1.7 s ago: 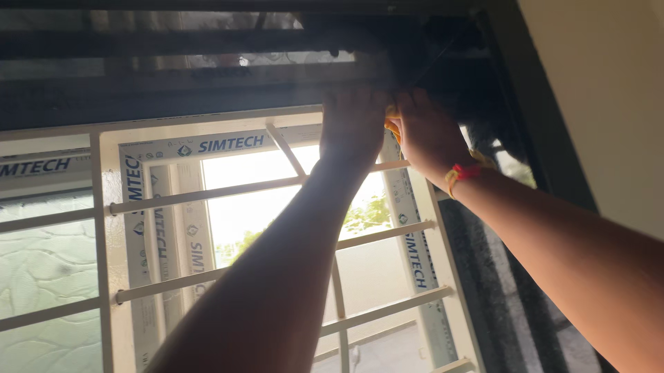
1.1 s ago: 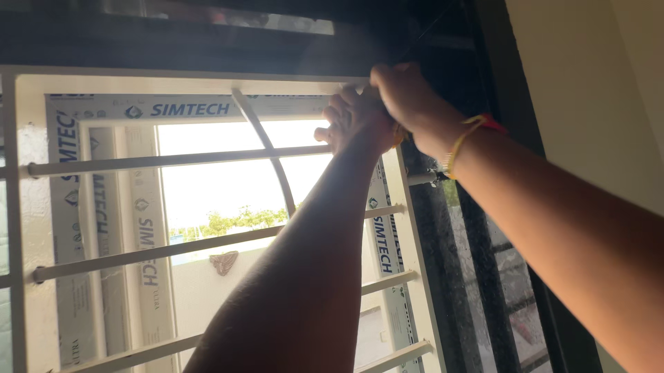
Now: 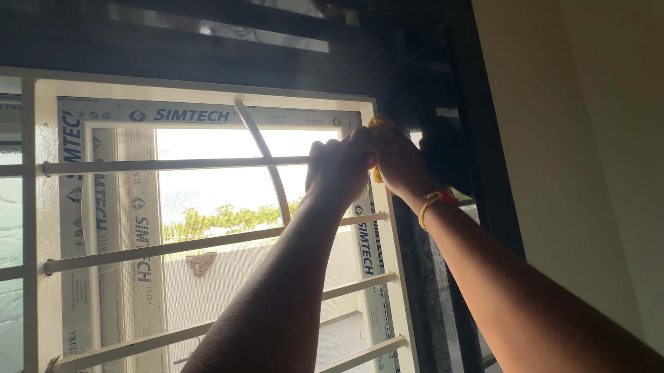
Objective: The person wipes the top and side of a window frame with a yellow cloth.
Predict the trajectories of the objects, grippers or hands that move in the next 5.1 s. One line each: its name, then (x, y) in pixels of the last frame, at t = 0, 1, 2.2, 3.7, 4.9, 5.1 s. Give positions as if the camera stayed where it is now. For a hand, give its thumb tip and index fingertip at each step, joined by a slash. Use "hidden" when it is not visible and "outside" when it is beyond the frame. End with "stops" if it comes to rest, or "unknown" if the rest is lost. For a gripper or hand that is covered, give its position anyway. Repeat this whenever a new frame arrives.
yellow cloth: (379, 140) (373, 116) (314, 189) (334, 167) (327, 160) (329, 159)
left hand: (366, 161)/(367, 150) (353, 146)/(349, 135) (297, 174)/(296, 150) (310, 165)/(310, 158) (307, 163)/(305, 168) (313, 172)/(306, 166)
right hand: (372, 131)/(378, 141) (360, 111)/(377, 114) (317, 161)/(327, 141) (344, 172)/(330, 155) (326, 171)/(333, 159) (312, 174)/(329, 172)

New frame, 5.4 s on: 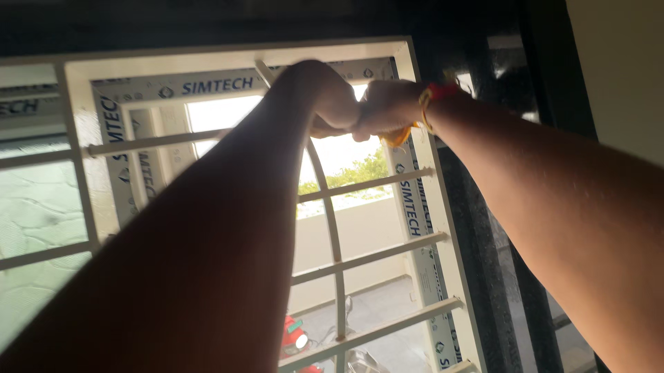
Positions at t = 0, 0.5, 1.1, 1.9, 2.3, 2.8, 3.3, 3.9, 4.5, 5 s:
yellow cloth: (390, 133) (363, 116) (365, 112) (362, 110) (364, 118) (391, 125) (366, 109) (391, 106) (382, 114) (348, 113)
left hand: (350, 120)/(343, 122) (354, 119)/(342, 122) (353, 126)/(339, 121) (344, 121)/(340, 113) (342, 126)/(332, 137) (353, 117)/(344, 118) (348, 122)/(345, 111) (305, 108)/(318, 102) (364, 115)/(368, 116) (326, 113)/(337, 118)
right hand: (362, 142)/(376, 128) (349, 114)/(364, 116) (346, 120)/(373, 122) (348, 118)/(361, 116) (356, 113)/(366, 110) (366, 138)/(375, 131) (353, 117)/(362, 113) (322, 134)/(317, 117) (387, 115)/(375, 107) (358, 123)/(338, 119)

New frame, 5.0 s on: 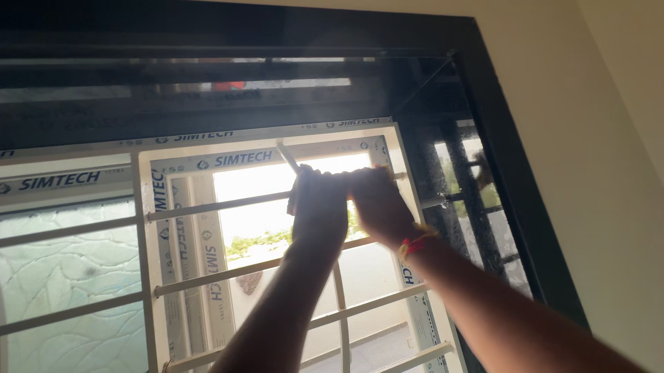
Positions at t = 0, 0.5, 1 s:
yellow cloth: (351, 184) (385, 179) (310, 201)
left hand: (333, 186)/(342, 189) (352, 193)/(352, 192) (249, 200)/(255, 203)
right hand: (358, 192)/(342, 189) (375, 192)/(368, 185) (252, 223)/(249, 195)

